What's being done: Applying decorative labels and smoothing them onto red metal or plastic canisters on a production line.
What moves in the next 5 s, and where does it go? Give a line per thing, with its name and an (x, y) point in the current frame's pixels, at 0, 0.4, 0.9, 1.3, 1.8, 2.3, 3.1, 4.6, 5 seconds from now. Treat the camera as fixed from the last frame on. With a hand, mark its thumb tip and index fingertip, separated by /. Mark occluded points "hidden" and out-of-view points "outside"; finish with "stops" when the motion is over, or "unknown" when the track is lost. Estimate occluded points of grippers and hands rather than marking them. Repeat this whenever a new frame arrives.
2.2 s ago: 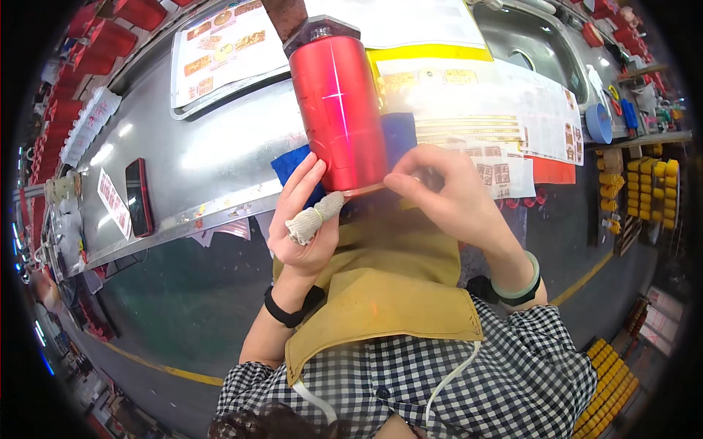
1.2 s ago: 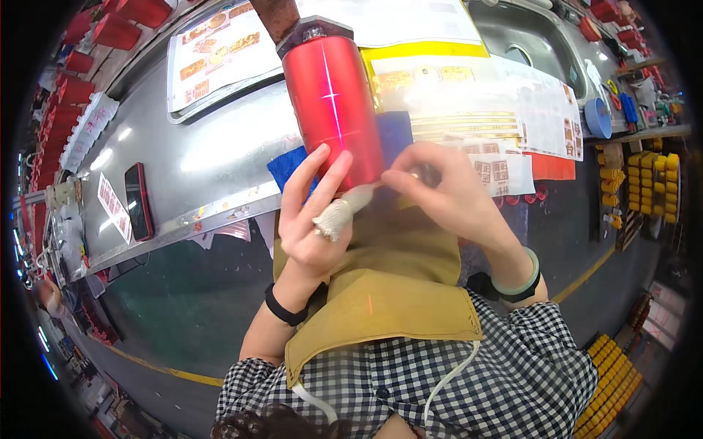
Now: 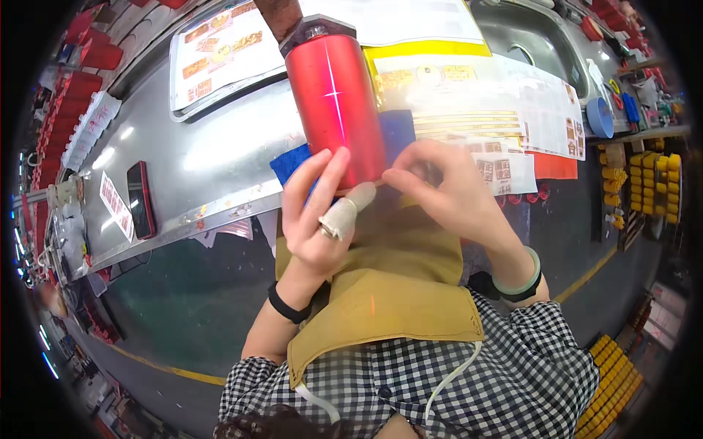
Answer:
left hand: (352, 189)/(353, 173) (347, 187)/(335, 167) (341, 187)/(328, 163) (339, 189)/(325, 163) (342, 188)/(344, 175) (340, 189)/(347, 179) (338, 188)/(347, 183) (367, 179)/(378, 169) (360, 183)/(303, 125)
right hand: (389, 177)/(398, 174) (380, 182)/(393, 180) (395, 167)/(407, 160) (367, 183)/(384, 168) (404, 174)/(402, 163) (398, 182)/(403, 169) (379, 183)/(394, 173) (412, 165)/(426, 158) (470, 94)/(463, 77)

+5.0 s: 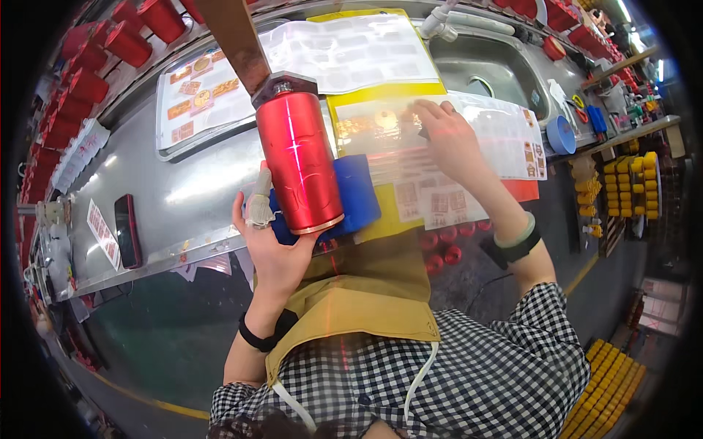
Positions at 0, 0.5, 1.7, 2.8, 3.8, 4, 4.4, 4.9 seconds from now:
gold medallion decal label: (384, 120) (399, 109) (373, 141) (317, 199) (308, 194) (311, 198) (309, 201) (306, 202)
left hand: (324, 221)/(272, 171) (317, 220)/(265, 174) (331, 225)/(265, 160) (297, 197)/(283, 178) (291, 184)/(281, 177) (292, 191)/(282, 178) (288, 193)/(281, 179) (280, 203)/(272, 174)
right hand: (426, 132)/(419, 116) (434, 135)/(427, 116) (403, 121)/(420, 124) unknown

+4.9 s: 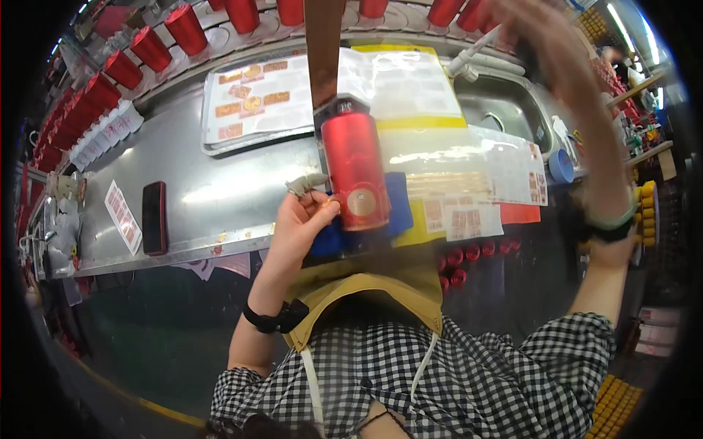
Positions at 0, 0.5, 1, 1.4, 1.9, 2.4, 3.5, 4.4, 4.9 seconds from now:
gold medallion decal label: (360, 203) (364, 209) (472, 87) (477, 114) (429, 133) (369, 206) (363, 199) stops
left hand: (332, 204)/(324, 180) (375, 221)/(373, 173) (338, 190)/(327, 148) (342, 188)/(334, 153) (433, 135)/(427, 91) (339, 208)/(351, 179) (321, 194)/(322, 179) (337, 201)/(327, 183) (336, 199)/(327, 181)
right hand: (472, 41)/(456, 35) (395, 214)/(380, 189) (483, 84)/(481, 89) (480, 108)/(486, 113) (453, 119)/(455, 117) (399, 194)/(402, 188) (387, 192)/(391, 197) (387, 187)/(387, 195) (387, 187)/(386, 193)

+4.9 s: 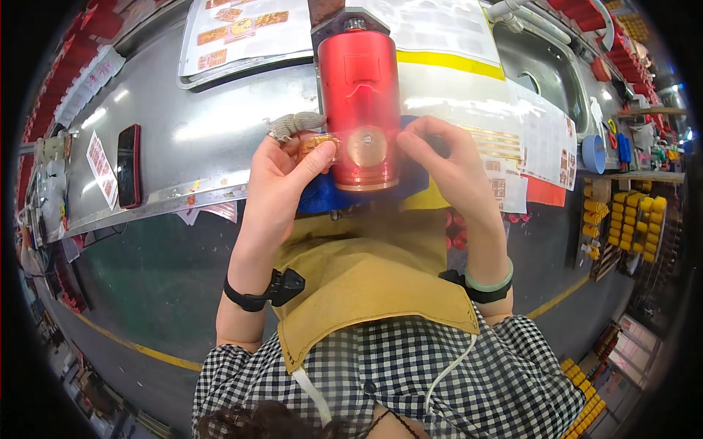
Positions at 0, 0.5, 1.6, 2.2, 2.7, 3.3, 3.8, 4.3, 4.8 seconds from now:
left hand: (328, 146)/(320, 120) (329, 147)/(320, 122) (329, 149)/(320, 122) (330, 150)/(318, 122) (334, 148)/(318, 120) (322, 145)/(311, 116) (356, 163)/(320, 92) stops
right hand: (400, 136)/(398, 143) (398, 137)/(397, 143) (399, 137)/(398, 143) (400, 136)/(396, 142) (399, 137)/(401, 143) (405, 118)/(378, 95) (402, 140)/(408, 116) (385, 159)/(401, 115) (383, 167)/(398, 116)

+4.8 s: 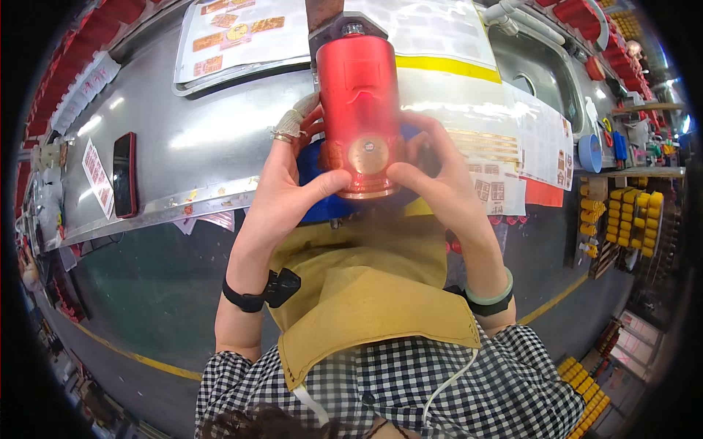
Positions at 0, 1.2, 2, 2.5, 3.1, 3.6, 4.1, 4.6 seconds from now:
left hand: (354, 171)/(319, 96) (349, 157)/(307, 95) (375, 208)/(312, 107) (314, 154)/(304, 119) (364, 196)/(328, 125) (335, 165)/(313, 126) (334, 158)/(320, 132) (332, 155)/(319, 130)
right hand: (384, 172)/(397, 121) (406, 143)/(414, 112) (424, 111)/(406, 87) (398, 159)/(420, 114) (386, 124)/(402, 89) (385, 150)/(398, 94) stops

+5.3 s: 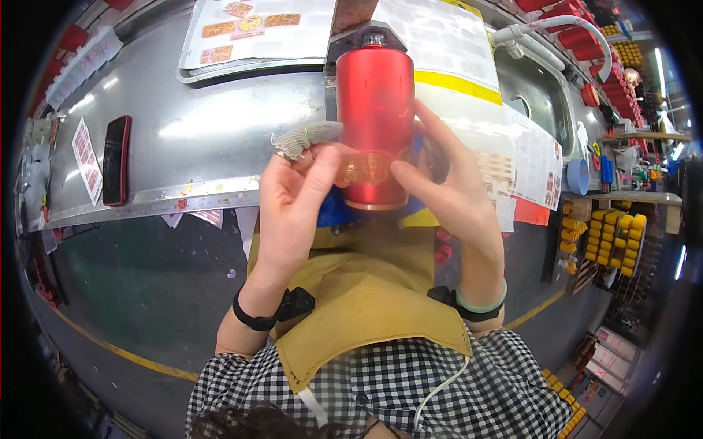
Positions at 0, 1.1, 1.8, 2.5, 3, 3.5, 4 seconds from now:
right hand: (395, 164)/(414, 108) (393, 163)/(413, 107) (393, 168)/(415, 109) (394, 165)/(416, 109) (386, 167)/(413, 108) (383, 167)/(415, 108) (381, 169)/(413, 109)

